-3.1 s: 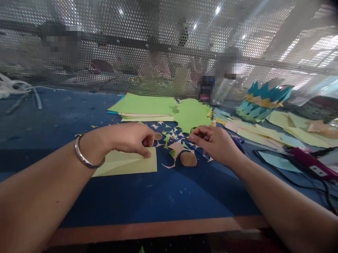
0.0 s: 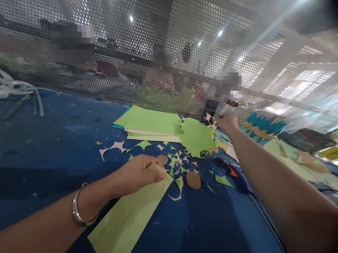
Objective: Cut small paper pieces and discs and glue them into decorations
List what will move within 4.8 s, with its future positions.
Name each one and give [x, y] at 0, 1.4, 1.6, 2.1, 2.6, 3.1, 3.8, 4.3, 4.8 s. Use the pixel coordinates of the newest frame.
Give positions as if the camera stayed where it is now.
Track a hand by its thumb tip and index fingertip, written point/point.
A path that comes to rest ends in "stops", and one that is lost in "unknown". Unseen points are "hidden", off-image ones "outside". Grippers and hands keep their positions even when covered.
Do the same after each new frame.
pale yellow rectangular paper sheet: [131, 213] [130, 220] [129, 221] [128, 224] [126, 224] [134, 219] [143, 208] [147, 209] [149, 210]
small metal snips: hidden [198, 102] [180, 115] [141, 142] [133, 145] [151, 153] [189, 168] [186, 171] [184, 171]
green paper sheet with scalloped cut edges: [196, 136] [172, 121] [153, 127] stops
left hand: [169, 176]/[161, 178] [166, 180]/[163, 182] [167, 181]/[164, 183] [167, 185]/[165, 186] [167, 187]/[164, 189] [169, 178]/[165, 180] [174, 169]/[169, 173] [176, 169]/[169, 173] [178, 171]/[170, 175]

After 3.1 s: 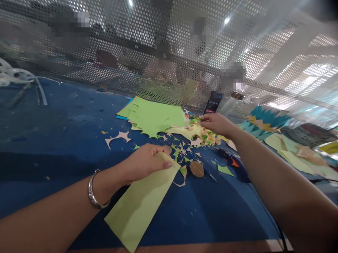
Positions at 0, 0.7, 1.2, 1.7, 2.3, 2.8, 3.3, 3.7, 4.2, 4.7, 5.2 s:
pale yellow rectangular paper sheet: [142, 200] [150, 191] [155, 191] [157, 192] [158, 192] [157, 192] [157, 194] [160, 195] [162, 198] stops
small metal snips: [155, 142] [193, 156] [190, 159] [188, 159] [188, 158] [188, 159] [187, 160] [187, 160] stops
left hand: [174, 165]/[169, 167] [179, 156]/[174, 161] [181, 156]/[174, 160] [183, 158]/[175, 162] [183, 157]/[176, 162] [183, 158]/[176, 163] [183, 159]/[175, 165] [185, 159]/[176, 165] [186, 162]/[179, 167] [187, 166]/[181, 169] [186, 170]/[180, 172]
right hand: [197, 123]/[201, 127] [190, 161]/[194, 167] [188, 163]/[193, 171] [187, 163]/[195, 172] [189, 163]/[196, 172] [188, 162]/[193, 172] [188, 164]/[194, 174] [187, 163]/[196, 174] [187, 164]/[196, 174] [187, 165]/[199, 175] [186, 166]/[199, 175]

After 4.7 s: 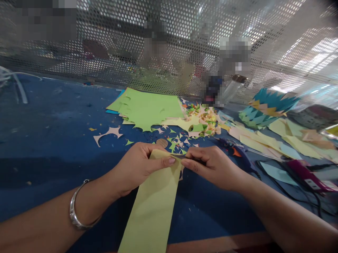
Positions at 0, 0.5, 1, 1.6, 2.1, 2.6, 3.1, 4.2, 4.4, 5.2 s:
pale yellow rectangular paper sheet: [153, 202] [153, 204] [155, 202] [160, 204] [161, 206] [160, 209] [163, 205] [164, 210] [163, 211] [162, 214]
small metal snips: [181, 156] [180, 157] [180, 156] [181, 157] [181, 158] [180, 160] [182, 158] [180, 161] stops
left hand: [181, 163]/[174, 166] [180, 167]/[174, 170] [179, 161]/[176, 170] [181, 162]/[179, 173] [184, 165]/[179, 177] [182, 170]/[172, 180] [180, 166]/[173, 177] [180, 175]/[175, 180] stops
right hand: [182, 161]/[195, 170] [181, 162]/[196, 171] [181, 161]/[194, 169] [182, 163]/[195, 171] [182, 164]/[194, 171] [180, 166]/[193, 173] [182, 164]/[194, 171] [181, 168]/[191, 174] [180, 169]/[189, 174] [180, 170]/[193, 176]

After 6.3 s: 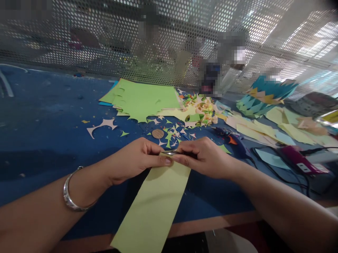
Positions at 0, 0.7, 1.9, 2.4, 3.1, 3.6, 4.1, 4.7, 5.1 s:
pale yellow rectangular paper sheet: [155, 202] hidden [107, 169] stops
small metal snips: [173, 153] [185, 139] [193, 133] [193, 132] [192, 136] [190, 136] [193, 133] hidden hidden
thin yellow paper strip: hidden [176, 160] [176, 160] [176, 160] [176, 160] [181, 151] [180, 139] [185, 142] [187, 144]
right hand: [172, 158]/[189, 163] [182, 142]/[199, 147] [187, 137]/[199, 141] [188, 136]/[201, 141] [187, 139]/[200, 143] [187, 139]/[199, 143] [192, 138]/[202, 140] [186, 151]/[176, 146] [189, 145]/[184, 146]

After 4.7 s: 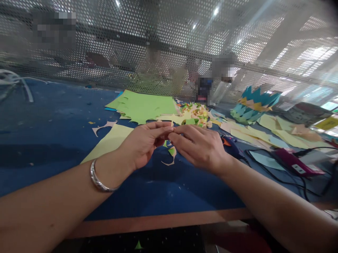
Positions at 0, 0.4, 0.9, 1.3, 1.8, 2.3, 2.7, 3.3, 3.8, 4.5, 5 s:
thin yellow paper strip: [172, 126] [174, 127] [174, 131] [174, 134] [177, 135] [178, 135] [178, 135] [177, 135] [169, 127] [172, 129] [172, 137]
left hand: [175, 128]/[172, 125] [175, 131]/[173, 131] [178, 138]/[176, 140] [181, 139]/[176, 144] [184, 146]/[179, 146] [180, 147]/[178, 148] [182, 147]/[179, 148] [186, 142]/[177, 131] [174, 130]/[168, 126] [175, 135]/[171, 131] [175, 142]/[172, 137]
right hand: [177, 141]/[169, 139] [179, 135]/[174, 136] [175, 135]/[177, 136] [174, 137]/[179, 135] [176, 135]/[181, 127] [176, 138]/[181, 128] [175, 138]/[180, 129] [177, 138]/[181, 128] [192, 141]/[192, 141] [192, 143]/[193, 144] [188, 147]/[189, 146]

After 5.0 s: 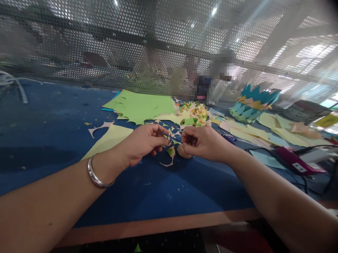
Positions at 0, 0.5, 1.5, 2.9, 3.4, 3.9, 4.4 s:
thin yellow paper strip: [170, 138] [170, 142] [169, 146] [170, 142] [168, 145] stops
left hand: [173, 143]/[170, 137] [174, 147]/[170, 139] [174, 141]/[170, 141] [174, 138]/[177, 131] [172, 143]/[173, 130] [172, 139]/[175, 131] [170, 145]/[169, 137]
right hand: [187, 147]/[188, 147] [187, 147]/[187, 146] [186, 148]/[188, 148] [183, 144]/[185, 147] [182, 146]/[184, 149] [181, 147]/[185, 152] [179, 149]/[181, 152]

